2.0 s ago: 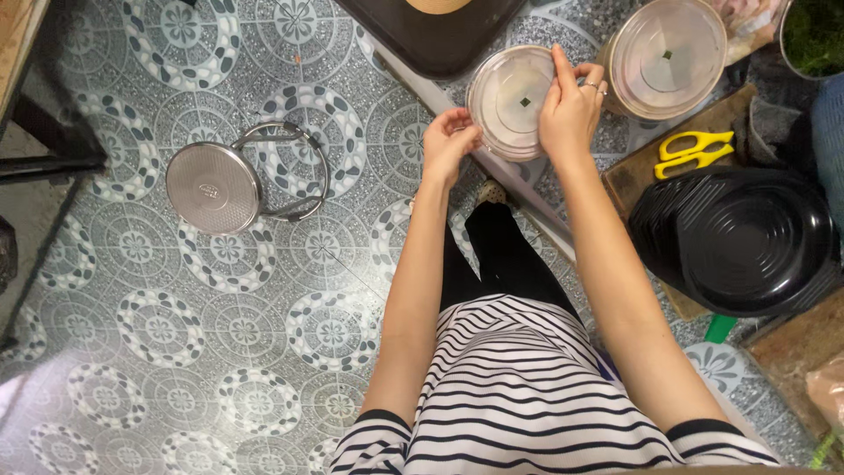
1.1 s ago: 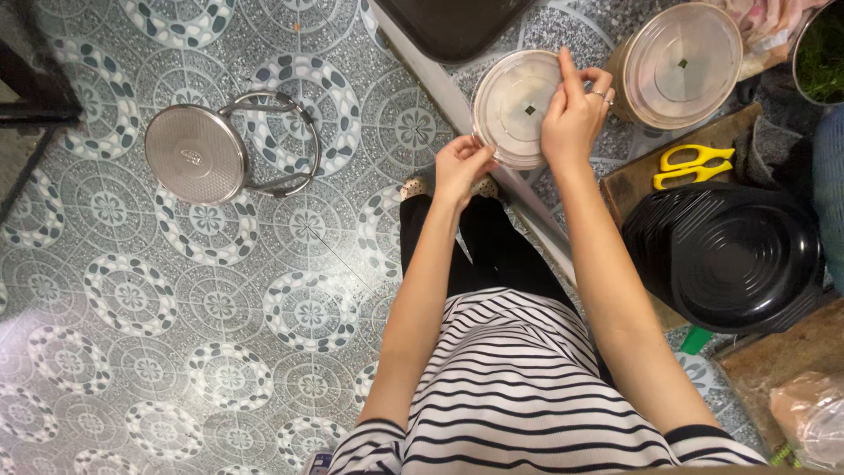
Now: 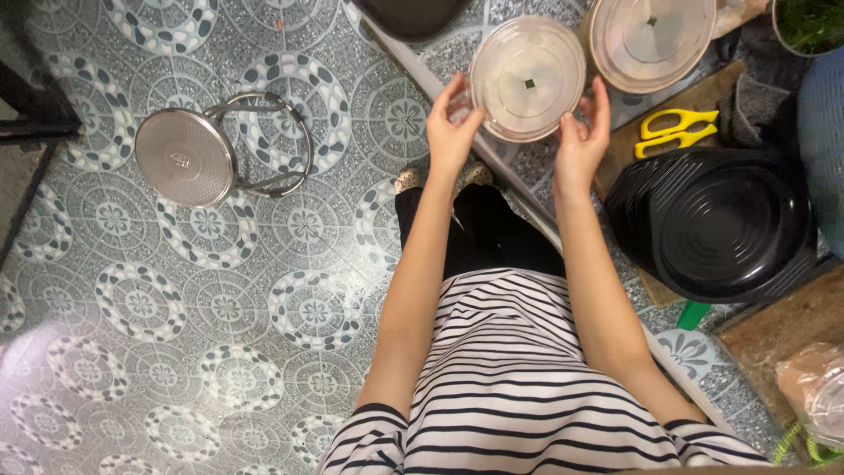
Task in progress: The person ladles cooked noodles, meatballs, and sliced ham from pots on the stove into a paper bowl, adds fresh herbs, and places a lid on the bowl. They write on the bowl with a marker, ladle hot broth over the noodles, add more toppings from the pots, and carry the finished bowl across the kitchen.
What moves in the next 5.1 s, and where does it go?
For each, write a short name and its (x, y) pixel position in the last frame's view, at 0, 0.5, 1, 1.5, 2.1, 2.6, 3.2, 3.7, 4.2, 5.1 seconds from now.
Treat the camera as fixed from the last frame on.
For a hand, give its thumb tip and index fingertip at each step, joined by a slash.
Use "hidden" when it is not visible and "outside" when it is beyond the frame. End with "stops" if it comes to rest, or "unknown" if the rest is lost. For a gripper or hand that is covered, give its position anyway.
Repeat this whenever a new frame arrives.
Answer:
paper bowl with clear plastic lid: (527, 79) (528, 60) (523, 91) (524, 104) (521, 106) (518, 103) (514, 107) (535, 75) stops
left hand: (489, 95)/(467, 57) (491, 16)/(485, 21) (488, 86)/(483, 91) (491, 119)/(490, 124) (493, 136)/(496, 141) (495, 132)/(493, 135) (495, 138)/(491, 147) (479, 128)/(458, 100) (754, 83)/(757, 85) unknown
right hand: (565, 110)/(590, 77) (579, 73)/(584, 46) (580, 81)/(568, 95) (580, 104)/(551, 127) (574, 111)/(541, 126) (531, 142)/(514, 141) (519, 147)/(507, 145) (516, 152)/(534, 158) outside unknown

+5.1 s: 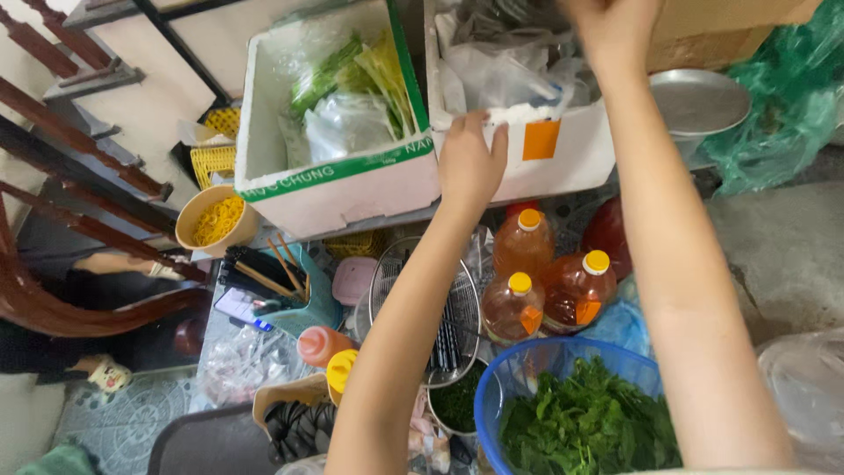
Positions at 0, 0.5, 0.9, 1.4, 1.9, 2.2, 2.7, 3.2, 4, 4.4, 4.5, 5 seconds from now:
clear plastic bag: (501, 77) (475, 83) (401, 73) (367, 267) outside outside outside outside outside outside outside outside
left hand: (504, 125)/(486, 110) (470, 87)/(469, 86) (325, 84)/(329, 75) (295, 246)/(303, 227) outside outside outside outside outside outside outside outside

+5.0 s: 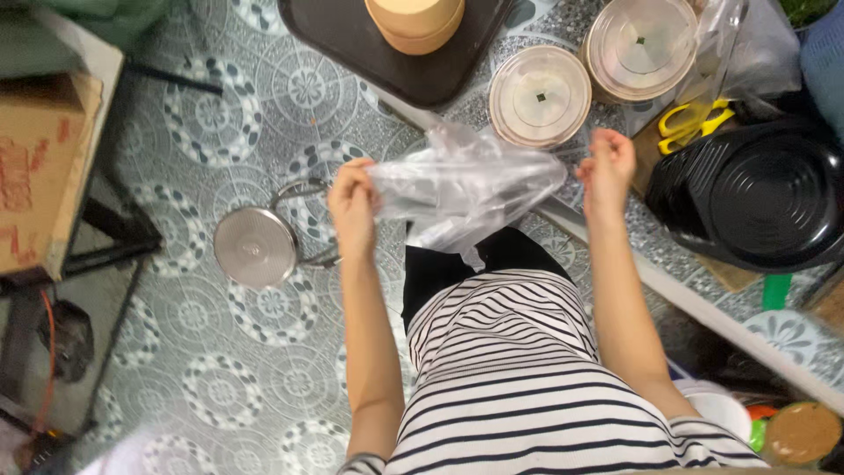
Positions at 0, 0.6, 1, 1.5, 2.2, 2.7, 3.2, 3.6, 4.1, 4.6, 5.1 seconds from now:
paper bowl with clear plastic lid: (541, 96) (566, 167) (570, 224) (597, 178) (513, 146) (513, 138) (520, 152) (514, 141) (539, 129) (521, 93) (521, 93)
clear plastic bag: (464, 187) (488, 183) (491, 171) (514, 133) (513, 156) (522, 162) (521, 161) (526, 127) (536, 123) (508, 106) (508, 106)
left hand: (373, 173)/(375, 174) (440, 162)/(450, 110) (452, 148)/(465, 90) (496, 147)/(495, 90) (448, 131)/(475, 77) (502, 98)/(506, 68) (523, 153)/(519, 98) (479, 107)/(489, 74) (457, 103)/(459, 111) (381, 162)/(383, 153) (251, 360)/(252, 351)
right hand: (584, 130)/(591, 127) (573, 185)/(572, 187) (579, 248)/(576, 235) (619, 220)/(615, 187) (536, 155)/(551, 147) (571, 132)/(554, 112) (538, 97)/(534, 62) (521, 144)/(554, 89) (497, 158)/(503, 115) (402, 139)/(396, 141) (214, 324)/(235, 329)

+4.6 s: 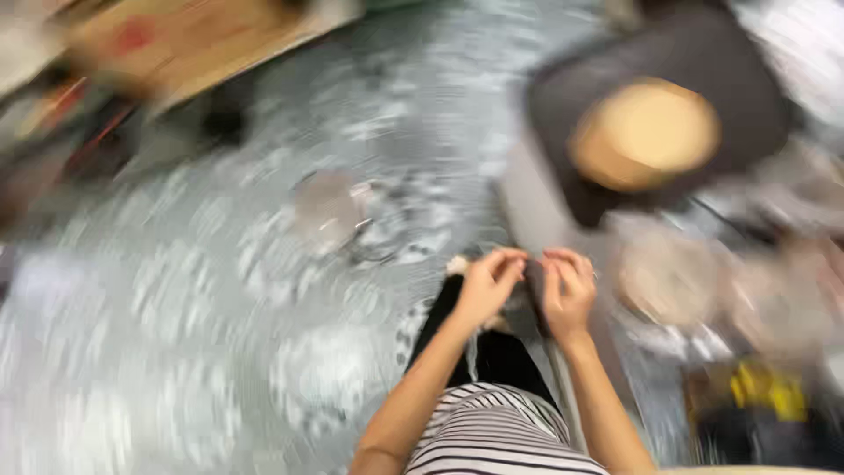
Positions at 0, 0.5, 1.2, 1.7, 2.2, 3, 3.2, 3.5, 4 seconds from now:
stack of brown paper bowls: (646, 135) (646, 135) (646, 135) (646, 135) (646, 135) (646, 135) (646, 135) (646, 135) (619, 170)
left hand: (516, 265)/(521, 259) (273, 317)/(278, 310) (104, 313)/(109, 306) (40, 281)/(47, 286) outside (122, 230)/(127, 238) (212, 280)/(216, 281) (353, 291)/(357, 286) (548, 203)/(559, 183)
right hand: (551, 266)/(545, 263) (283, 271)/(291, 286) (97, 267)/(105, 275) outside outside (125, 291)/(126, 282) (236, 353)/(238, 349) (393, 318)/(397, 322) (580, 189)/(594, 183)

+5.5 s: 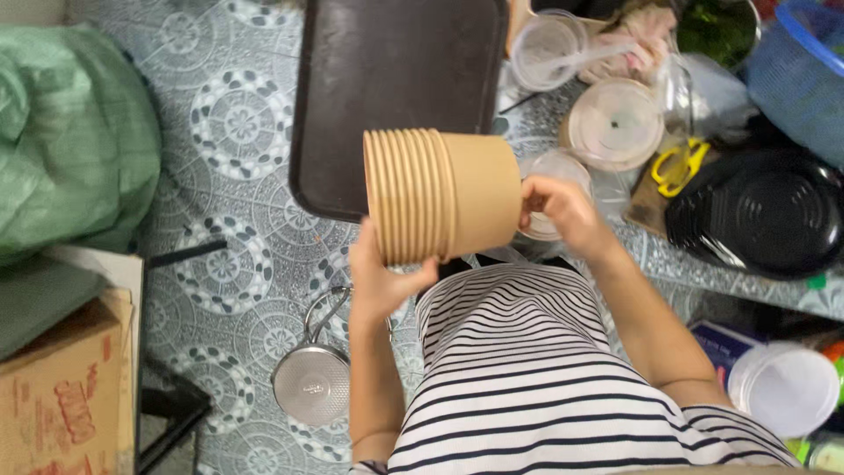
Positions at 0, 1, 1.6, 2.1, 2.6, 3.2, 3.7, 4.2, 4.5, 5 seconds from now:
stack of brown paper bowls: (429, 194) (453, 219) (309, 166) (363, 91) (326, 127) (338, 175) hidden hidden hidden hidden
single brown paper bowl: (481, 193) (520, 215) (567, 105) (441, 130) (341, 169) (273, 238) outside outside outside outside
left hand: (435, 254)/(402, 215) (452, 265)/(440, 250) (348, 218)/(330, 198) (349, 118)/(344, 134) (355, 132)/(362, 137) (291, 319)/(290, 315) outside outside outside outside
right hand: (519, 200)/(515, 206) (551, 241)/(559, 246) (653, 95)/(634, 91) (489, 74)/(473, 88) (354, 119)/(342, 132) (295, 197)/(279, 210) outside outside outside outside

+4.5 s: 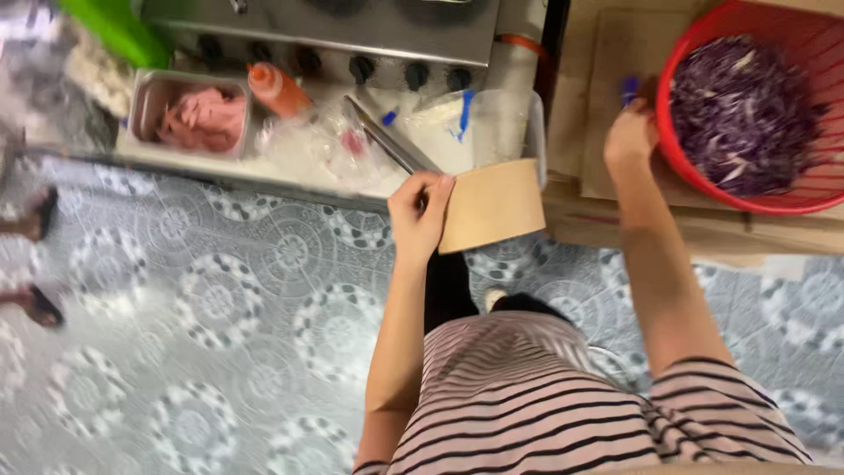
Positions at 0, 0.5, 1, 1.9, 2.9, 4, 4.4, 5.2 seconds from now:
single brown paper bowl: (491, 206) (505, 138) (491, 117) (492, 122) (481, 138) (483, 156) (454, 157) (448, 183)
blue marker pen: (630, 95) (651, 158) (615, 156) (631, 154) (633, 164) (658, 199) (597, 159) (656, 123)
left hand: (445, 182)/(444, 192) (456, 91)/(441, 112) (413, 83)/(426, 98) (404, 96)/(423, 104) (392, 98)/(420, 110) (394, 117)/(424, 126) (376, 123)/(402, 139) (386, 160)/(388, 178)
right hand: (622, 111)/(646, 90) (678, 149)/(619, 139) (544, 113)/(572, 120) (566, 115)/(588, 120) (573, 129)/(585, 142) (611, 161)/(626, 159) (588, 166)/(603, 165) (643, 138)/(644, 138)

